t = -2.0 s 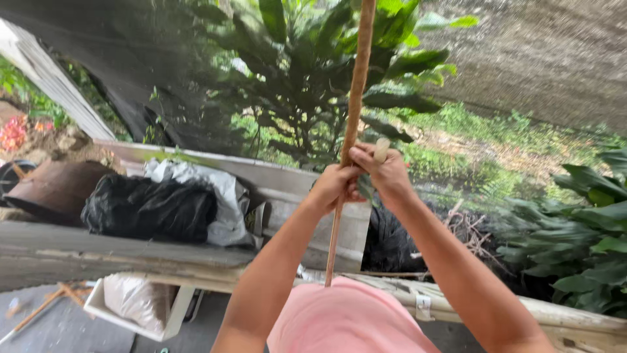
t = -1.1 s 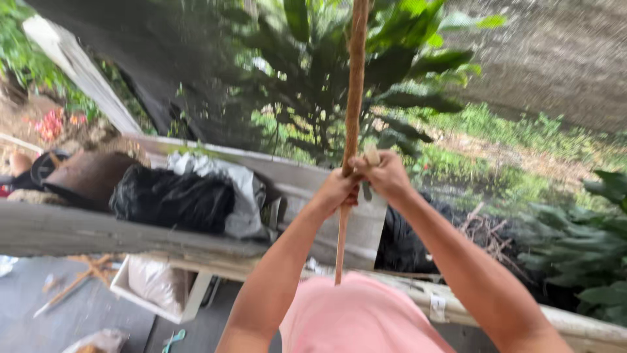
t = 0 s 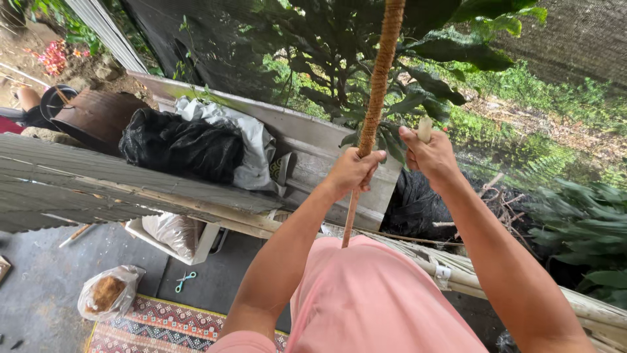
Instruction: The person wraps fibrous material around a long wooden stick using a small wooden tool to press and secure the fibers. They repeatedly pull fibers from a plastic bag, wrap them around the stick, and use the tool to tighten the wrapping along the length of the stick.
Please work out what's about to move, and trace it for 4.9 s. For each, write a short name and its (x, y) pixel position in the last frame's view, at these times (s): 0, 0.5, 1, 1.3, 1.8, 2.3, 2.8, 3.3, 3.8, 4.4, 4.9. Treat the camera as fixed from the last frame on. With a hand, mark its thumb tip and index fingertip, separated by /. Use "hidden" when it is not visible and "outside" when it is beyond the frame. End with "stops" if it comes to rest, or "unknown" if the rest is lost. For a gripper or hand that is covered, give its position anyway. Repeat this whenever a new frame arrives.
long fiber-wrapped wooden stick: (371, 118) (413, 92) (444, 194) (413, 229) (364, 95) (374, 122) (363, 113) (433, 133) (441, 242) (393, 111) (396, 95)
small pale cylindrical spool tool: (424, 131) (409, 183) (444, 119) (439, 170) (406, 163) (431, 149) (442, 170) (379, 173) (485, 151) (412, 176) (475, 129)
left hand: (382, 152)/(366, 168) (396, 118)/(384, 129) (417, 171)/(395, 177) (392, 195)/(394, 191) (366, 130)/(356, 144) (384, 153)/(369, 168) (373, 140)/(365, 161) (385, 135)/(382, 136) (411, 200)/(398, 202) (376, 131)/(362, 145) (395, 120)/(381, 142)
right hand: (404, 130)/(412, 145) (395, 177)/(413, 189) (432, 134)/(444, 139) (421, 178)/(435, 198) (387, 161)/(394, 182) (413, 146)/(423, 173) (425, 166)/(429, 189) (398, 163)/(412, 167) (463, 161)/(477, 175) (393, 171)/(400, 191) (453, 125)/(450, 152)

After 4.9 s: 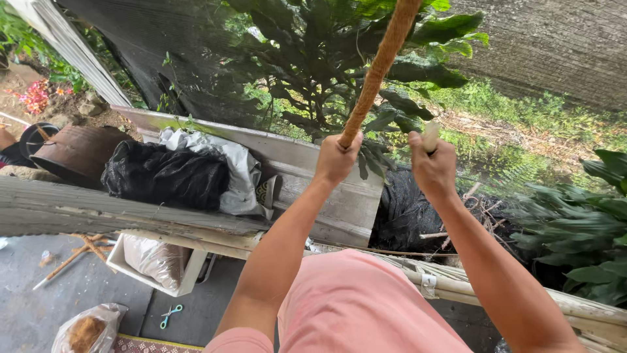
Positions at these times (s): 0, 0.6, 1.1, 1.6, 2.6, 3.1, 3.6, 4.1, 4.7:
long fiber-wrapped wooden stick: (360, 113) (410, 132) (400, 224) (359, 186) (330, 129) (327, 138) (319, 137) (328, 143) (352, 134)
small pale cylindrical spool tool: (430, 138) (348, 185) (412, 150) (373, 161) (386, 157) (383, 168) (378, 170) (382, 164) (376, 191)
left hand: (361, 135)/(351, 156) (372, 146)/(368, 149) (368, 196)/(361, 199) (341, 158)/(336, 157) (343, 168)/(331, 177) (341, 169)/(331, 183) (318, 171)/(333, 178) (332, 174)/(335, 185) (347, 167)/(344, 168)
right hand: (412, 136)/(412, 160) (359, 175)/(372, 179) (397, 163)/(413, 171) (362, 163)/(360, 182) (371, 160)/(381, 178) (368, 172)/(382, 188) (363, 174)/(377, 189) (368, 167)/(382, 182) (362, 193)/(373, 203)

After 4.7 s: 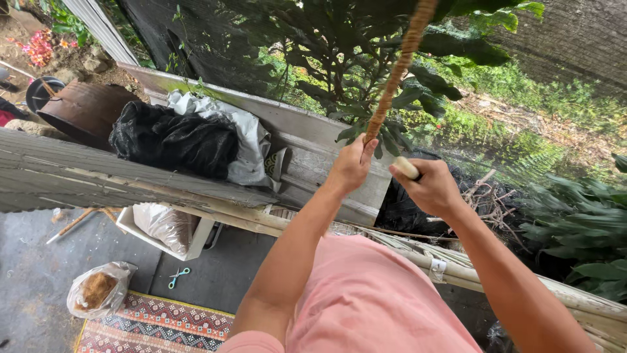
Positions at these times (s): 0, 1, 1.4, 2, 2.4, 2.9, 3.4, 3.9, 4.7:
long fiber-wrapped wooden stick: (384, 106) (396, 227) (407, 208) (391, 143) (375, 108) (373, 95) (398, 149) (362, 170) (355, 157)
small pale cylindrical spool tool: (407, 169) (389, 197) (412, 178) (413, 127) (420, 96) (461, 81) (450, 95) (438, 131) (412, 188)
left hand: (376, 141)/(371, 142) (375, 212)/(372, 203) (394, 198)/(383, 185) (389, 135)/(392, 129) (361, 86)/(376, 90) (377, 78)/(390, 90) (410, 134)/(405, 158) (402, 204)/(381, 196) (387, 146)/(383, 158)
right hand: (392, 170)/(402, 181) (380, 207)/(377, 214) (399, 179)/(398, 192) (397, 121)/(399, 139) (405, 87)/(410, 104) (436, 80)/(437, 108) (434, 106)/(435, 120) (419, 150)/(443, 166) (399, 177)/(407, 196)

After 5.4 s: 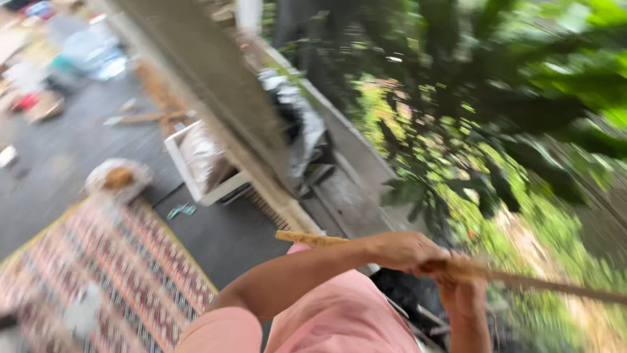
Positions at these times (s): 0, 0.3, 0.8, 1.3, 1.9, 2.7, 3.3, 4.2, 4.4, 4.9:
long fiber-wrapped wooden stick: (402, 257) (342, 298) (234, 337) (116, 318) (74, 254) outside outside outside outside outside
small pale cylindrical spool tool: (431, 263) (414, 262) (338, 259) (220, 227) (107, 252) outside outside outside outside outside
left hand: (444, 276)/(438, 267) (391, 294)/(385, 305) (306, 307)/(314, 304) (164, 288)/(177, 280) (63, 260)/(81, 252) outside outside outside outside outside
right hand: (463, 259)/(453, 265) (387, 259)/(386, 259) (300, 272)/(306, 272) (198, 235)/(205, 236) (97, 239)/(103, 243) outside/(1, 227) outside outside outside outside

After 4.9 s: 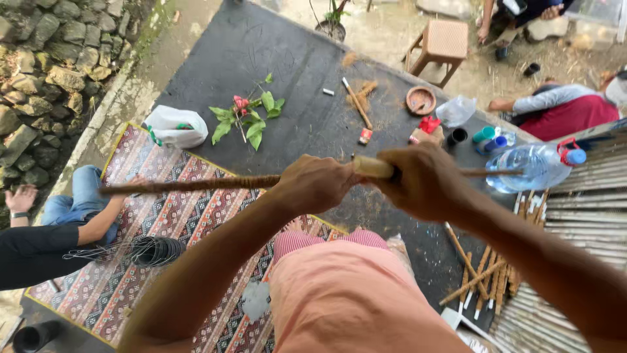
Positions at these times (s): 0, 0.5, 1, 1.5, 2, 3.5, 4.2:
long fiber-wrapped wooden stick: (313, 179) (311, 156) (326, 166) (285, 194) (288, 144) (299, 152) (320, 187)
small pale cylindrical spool tool: (374, 169) (394, 169) (374, 164) (352, 160) (358, 159) (374, 160) (383, 161)
left hand: (362, 178)/(344, 182) (342, 124)/(346, 142) (357, 145)/(346, 176) (329, 202)/(325, 206) (312, 115)/(313, 144) (315, 117)/(328, 143) (362, 196)/(345, 207)
right hand: (371, 180)/(384, 179) (373, 164)/(370, 181) (379, 150)/(386, 162) (348, 179)/(366, 176) (338, 153)/(347, 165) (354, 159)/(353, 174) (376, 177)/(385, 171)

